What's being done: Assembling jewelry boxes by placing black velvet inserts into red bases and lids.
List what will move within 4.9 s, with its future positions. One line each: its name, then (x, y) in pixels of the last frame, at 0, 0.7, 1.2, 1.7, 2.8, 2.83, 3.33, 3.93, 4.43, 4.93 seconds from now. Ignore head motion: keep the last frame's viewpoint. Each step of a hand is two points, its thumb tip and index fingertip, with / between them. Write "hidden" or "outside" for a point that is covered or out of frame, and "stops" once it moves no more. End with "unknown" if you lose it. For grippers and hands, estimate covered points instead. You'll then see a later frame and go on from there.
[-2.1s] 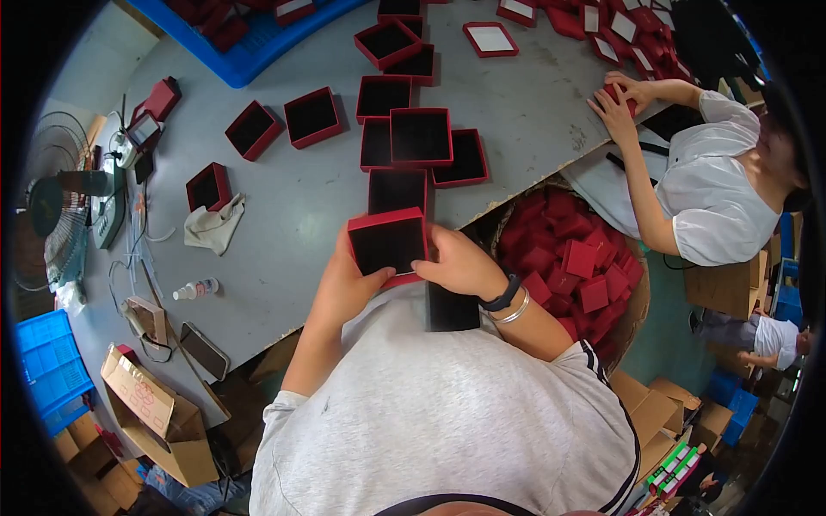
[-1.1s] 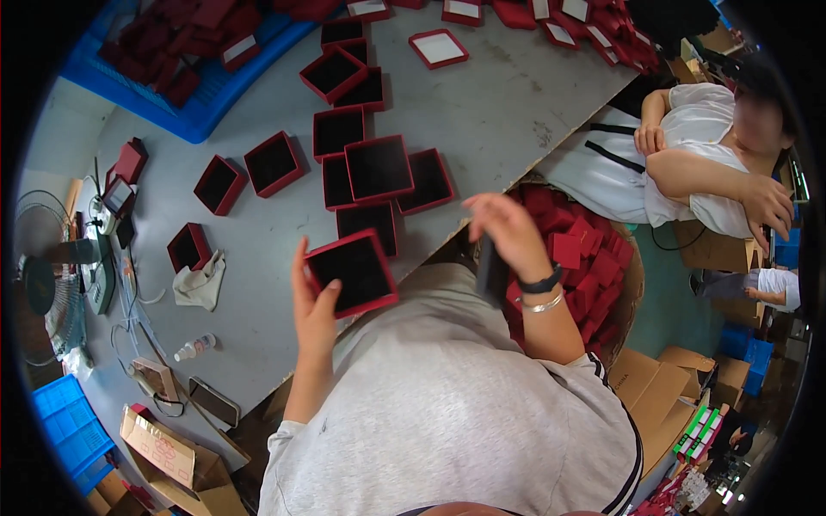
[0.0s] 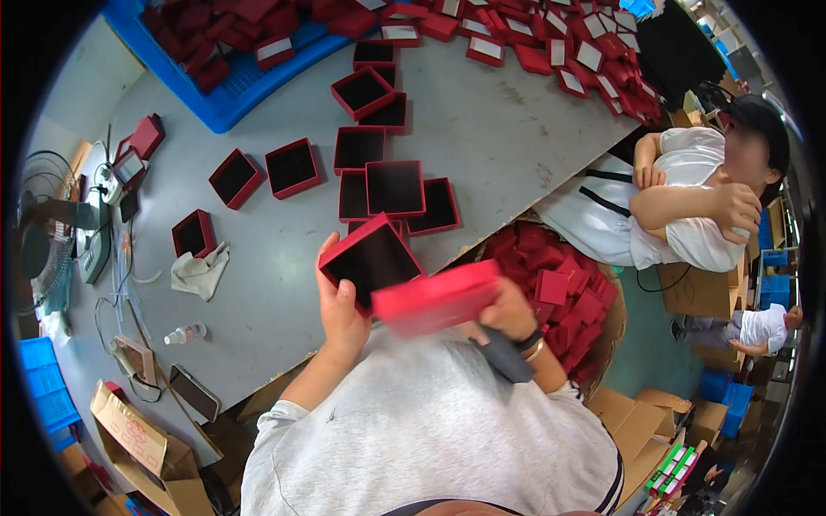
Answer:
red box base with black insert: (370, 262) (396, 308) (395, 299) (398, 322) (391, 279) (390, 272) (401, 293) hidden hidden hidden
red box lid with gold lettering: (436, 298) (379, 314) (389, 304) (377, 342) (416, 290) (417, 281) (421, 308) hidden hidden hidden
black velvet insert: (505, 355) (460, 371) (460, 367) (461, 373) (452, 361) (450, 353) (469, 350) (567, 331) (498, 104) (472, 114)
red box base with white interior: (485, 50) (485, 50) (485, 50) (485, 50) (485, 50) (485, 50) (485, 50) (485, 50) (488, 44) (439, 61)
left hand: (344, 274)/(336, 236) (414, 345)/(342, 281) (394, 324)/(338, 258) (396, 379)/(354, 299) (431, 358)/(377, 265) (423, 339)/(381, 267) (392, 323)/(385, 292) (359, 289)/(355, 251) (307, 237)/(302, 214) (303, 227)/(303, 217)
right hand: (483, 316)/(449, 291) (397, 342)/(416, 253) (394, 338)/(420, 249) (401, 368)/(398, 259) (398, 355)/(403, 257) (396, 342)/(413, 249) (432, 323)/(428, 287) (549, 288)/(558, 294) (483, 75)/(494, 61) (457, 75)/(455, 72)

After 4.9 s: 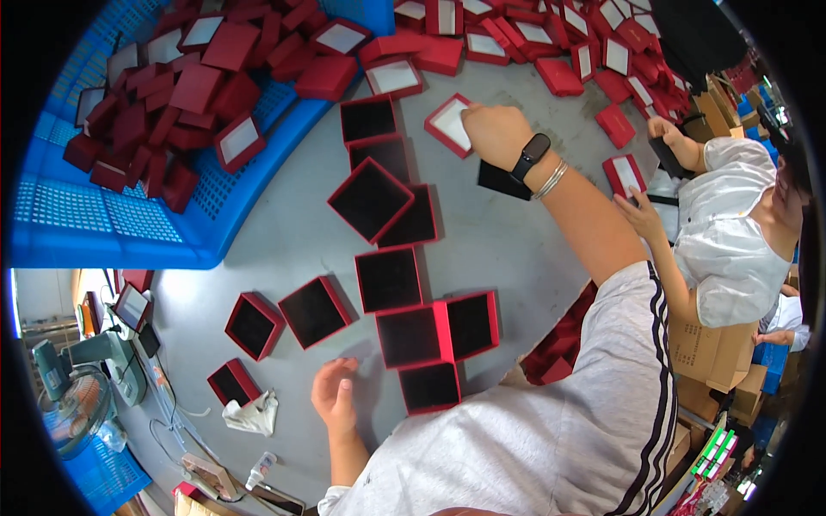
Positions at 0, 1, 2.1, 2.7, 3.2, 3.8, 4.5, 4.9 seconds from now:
black velvet insert: (503, 178) (372, 111) (421, 123) (511, 84) (553, 162) (471, 421) (476, 429) (480, 426)
red box base with black insert: (430, 386) (430, 386) (430, 386) (430, 386) (430, 386) (421, 381) (421, 409) (424, 406)
red box lid with gold lettering: hidden hidden hidden hidden (524, 102) (447, 389) (441, 397) (441, 394)
red box base with white interior: (453, 124) hidden (452, 168) stops
red box half with white interior: (325, 77) (318, 80) (375, 52) (385, 53) stops
red box lid with gold lettering: hidden hidden hidden (517, 30) (560, 76) (508, 127) stops
left hand: (346, 378)/(340, 360) (367, 369)/(363, 364) (357, 362)/(358, 362) (358, 367)/(358, 365) (379, 358)/(362, 339) (439, 393)/(399, 366) (434, 419)/(404, 377) (433, 417)/(401, 374)
right hand: (474, 126)/(471, 120) (326, 95)/(319, 54) (376, 74)/(381, 62) (516, 44)/(522, 25) (556, 98)/(558, 89) (470, 401)/(455, 400) (455, 426)/(441, 393) (457, 418)/(440, 392)

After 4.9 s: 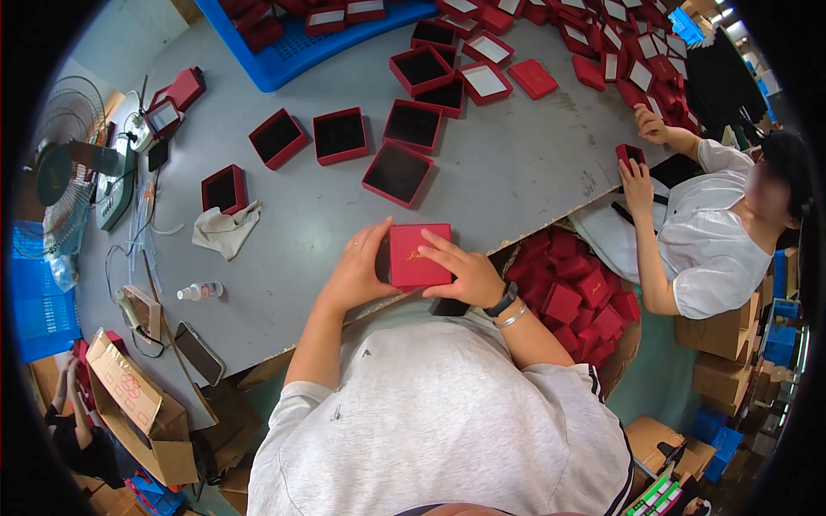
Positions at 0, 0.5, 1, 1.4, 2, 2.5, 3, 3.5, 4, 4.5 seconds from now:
black velvet insert: (449, 306) (458, 300) (454, 303) (461, 309) (584, 355) (478, 308) (490, 163) (472, 321) (434, 265) (394, 266)
red box base with white interior: (485, 83) (485, 83) (485, 83) (485, 83) (485, 83) (485, 83) (485, 85) (408, 219) (419, 263) (395, 258)
red box base with black insert: (396, 174) (396, 174) (396, 174) (396, 174) (404, 178) (432, 207) (486, 154) stops
left hand: (402, 288)/(390, 217) (403, 291)/(389, 225) (388, 247)/(378, 226) (388, 248)/(387, 229) (399, 212)/(387, 185) (403, 242)/(404, 235) (439, 247)/(434, 196) (399, 236)/(394, 164) (417, 304)/(384, 212) (387, 307)/(368, 208)
right hand: (427, 293)/(421, 248) (442, 240)/(443, 226) (438, 243)/(443, 226) (431, 266)/(442, 241) (591, 305)/(592, 300) (480, 237)/(463, 235) (494, 115)/(496, 95) (445, 253)/(436, 241) (448, 187)/(443, 181) (397, 329)/(407, 236)

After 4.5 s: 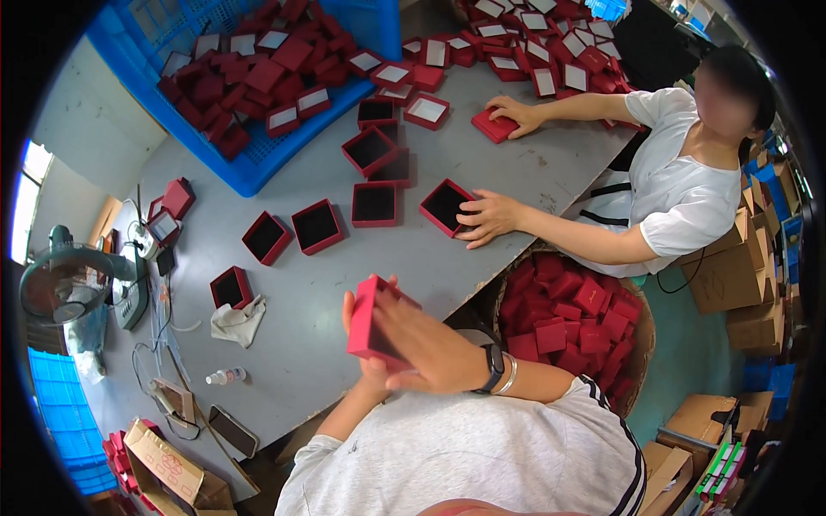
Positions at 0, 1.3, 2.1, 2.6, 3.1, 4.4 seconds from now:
black velvet insert: (385, 329) (492, 177) stops
red box base with white interior: (377, 322) (493, 179) stops
red box base with black insert: (376, 204) (376, 204) (384, 204) (393, 206) (409, 203) (416, 211)
plain red box half: hidden (426, 78) (426, 78) (439, 102) (469, 116) (454, 119)
left hand: (372, 362)/(346, 286) (347, 313)/(333, 285) (401, 226)/(374, 190) (407, 237)/(386, 190) (413, 238)/(389, 188) (417, 245)/(388, 194)
right hand: (385, 378)/(376, 304) (469, 247)/(466, 221) (462, 241)/(462, 227) (413, 128)/(421, 106) (449, 140)/(445, 121) (529, 97)/(532, 98)

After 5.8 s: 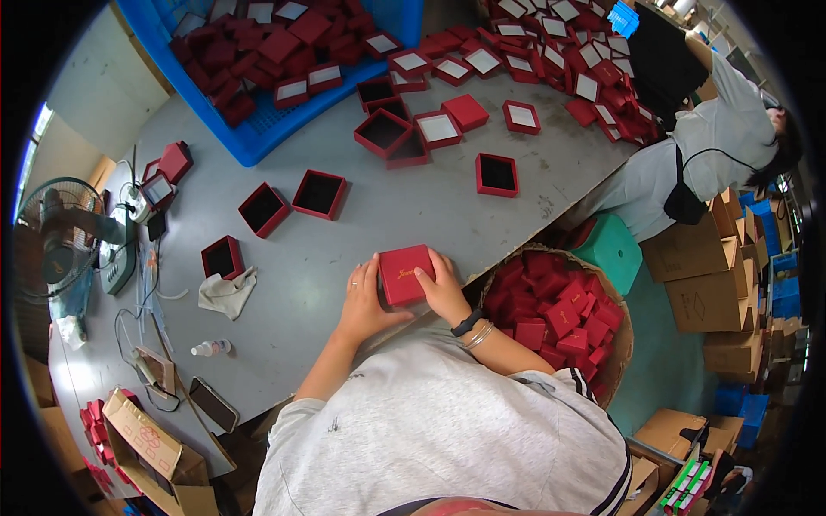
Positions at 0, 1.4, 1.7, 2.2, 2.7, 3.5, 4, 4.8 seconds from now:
red box base with black insert: (403, 281) (399, 276) (401, 286) (408, 288) (449, 268) (496, 224) stops
red box lid with gold lettering: (407, 273) (400, 271) (403, 281) (406, 280) (450, 260) (498, 217) stops
left hand: (408, 312)/(375, 254) (379, 277)/(366, 253) (383, 286)/(375, 263) (381, 280)/(375, 270) (395, 292)/(395, 280) (390, 296)/(387, 280) (595, 172)/(641, 130) (638, 96)/(634, 83)
right hand: (416, 271)/(428, 246) (406, 269)/(421, 235) (411, 271)/(414, 249) (427, 270)/(415, 277) (467, 265)/(456, 264) (537, 211)/(542, 204) (649, 71)/(643, 60) (645, 137)/(641, 108)

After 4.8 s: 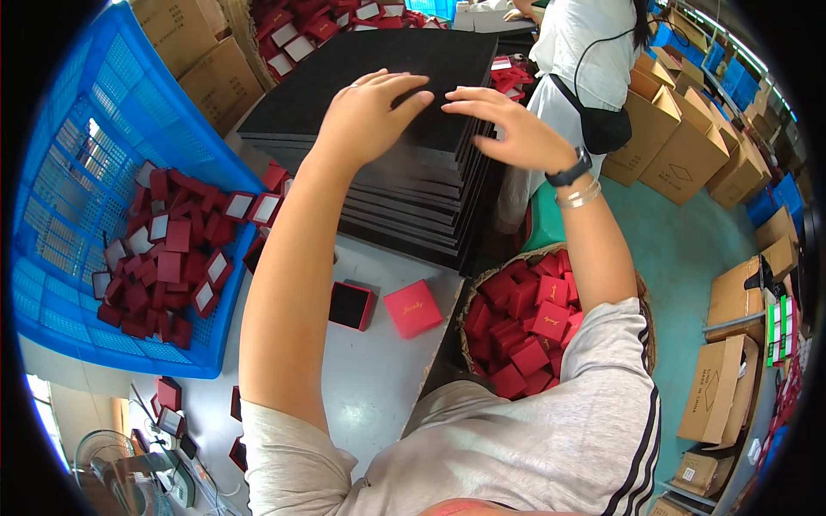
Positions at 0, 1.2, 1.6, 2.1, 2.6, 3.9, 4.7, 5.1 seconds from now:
large black foam sheet: (381, 84) (386, 93) (397, 103) (401, 121) (389, 115) hidden hidden hidden
left hand: (430, 104)/(423, 87) (445, 115)/(442, 95) (466, 117)/(450, 80) (463, 125)/(436, 79) (456, 128)/(431, 86) (343, 177)/(338, 132) (359, 178)/(344, 146) (353, 166)/(292, 116)
right hand: (481, 130)/(450, 106) (465, 185)/(464, 166) (480, 187)/(475, 168) (466, 215)/(460, 204) (467, 177)/(456, 161) (530, 87)/(514, 87) (513, 154)/(500, 145) (460, 303)/(437, 278)

